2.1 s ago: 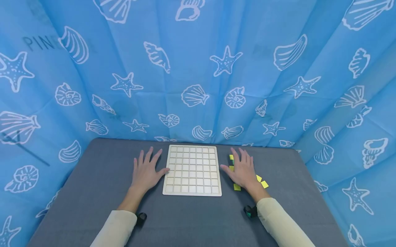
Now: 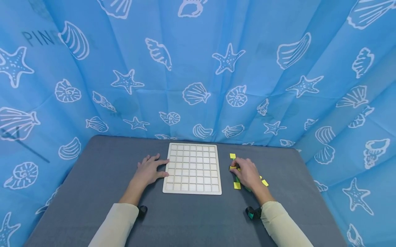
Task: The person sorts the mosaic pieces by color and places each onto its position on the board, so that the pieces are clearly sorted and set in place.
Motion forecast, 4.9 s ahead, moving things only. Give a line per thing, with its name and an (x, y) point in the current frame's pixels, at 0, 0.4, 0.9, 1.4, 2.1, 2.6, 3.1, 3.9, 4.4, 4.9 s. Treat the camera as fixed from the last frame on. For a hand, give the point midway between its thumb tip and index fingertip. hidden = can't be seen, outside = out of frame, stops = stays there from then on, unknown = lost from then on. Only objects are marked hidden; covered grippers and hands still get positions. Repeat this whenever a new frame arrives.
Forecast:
yellow square mosaic tile: (233, 168) (231, 165) (225, 163) (218, 161) (201, 160) (191, 161) (180, 161) (171, 163) stops
right hand: (235, 169) (233, 165) (228, 162) (222, 161) (207, 158) (196, 159) (185, 160) (176, 162) (176, 165) (179, 160)

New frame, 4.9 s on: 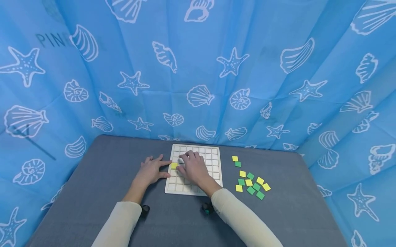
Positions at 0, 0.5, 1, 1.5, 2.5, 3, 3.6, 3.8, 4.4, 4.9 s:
yellow square mosaic tile: (235, 158) (235, 158) (235, 158) (235, 158) (235, 158) (235, 158) (235, 159) (236, 159) (234, 158) (226, 158)
right hand: (182, 161) (186, 159) (196, 157) (207, 157) (230, 158) (236, 157) (238, 158) (238, 159) (237, 158) (230, 157)

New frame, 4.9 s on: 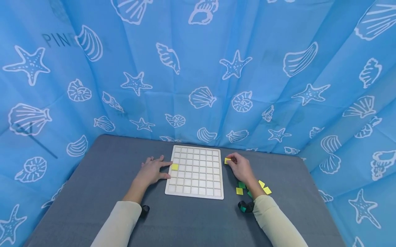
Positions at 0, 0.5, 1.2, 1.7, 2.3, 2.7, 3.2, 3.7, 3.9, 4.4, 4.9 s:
yellow square mosaic tile: (227, 161) (217, 160) (200, 164) (188, 165) (182, 167) stops
right hand: (231, 159) (222, 158) (205, 162) (194, 164) (188, 165) (186, 167) (186, 170) (187, 164) (189, 165) (195, 166) (204, 168)

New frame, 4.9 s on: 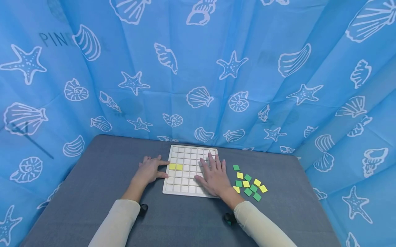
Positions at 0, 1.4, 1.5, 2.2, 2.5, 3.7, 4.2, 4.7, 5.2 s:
yellow square mosaic tile: (240, 175) (240, 175) (240, 175) (240, 175) (240, 175) (232, 171) (221, 168) (210, 165) (197, 166)
right hand: (202, 168) (232, 169) (234, 170) (245, 173) (244, 175) (235, 170) (226, 166) (213, 164) (202, 165)

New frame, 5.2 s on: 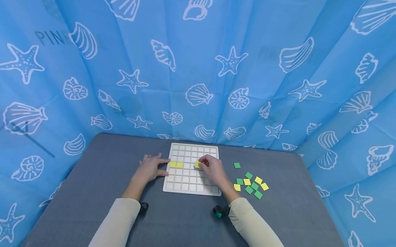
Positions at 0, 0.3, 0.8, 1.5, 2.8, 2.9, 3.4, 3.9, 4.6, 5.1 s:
yellow square mosaic tile: (197, 165) (193, 165) (187, 165) stops
right hand: (202, 163) (198, 163) (192, 163) (191, 165) (194, 166) unknown

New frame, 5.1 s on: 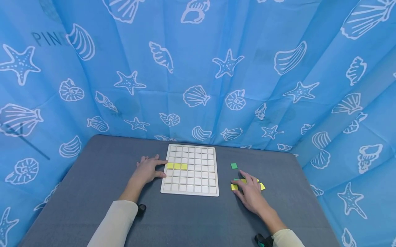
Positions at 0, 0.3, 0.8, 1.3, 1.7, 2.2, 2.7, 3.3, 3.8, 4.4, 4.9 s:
yellow square mosaic tile: (234, 187) (234, 187) (230, 185) (220, 178) (214, 174) (203, 170) (194, 168) (190, 167) stops
right hand: (236, 187) (236, 188) (231, 187) (222, 178) (217, 173) (208, 169) (199, 167) (195, 165) stops

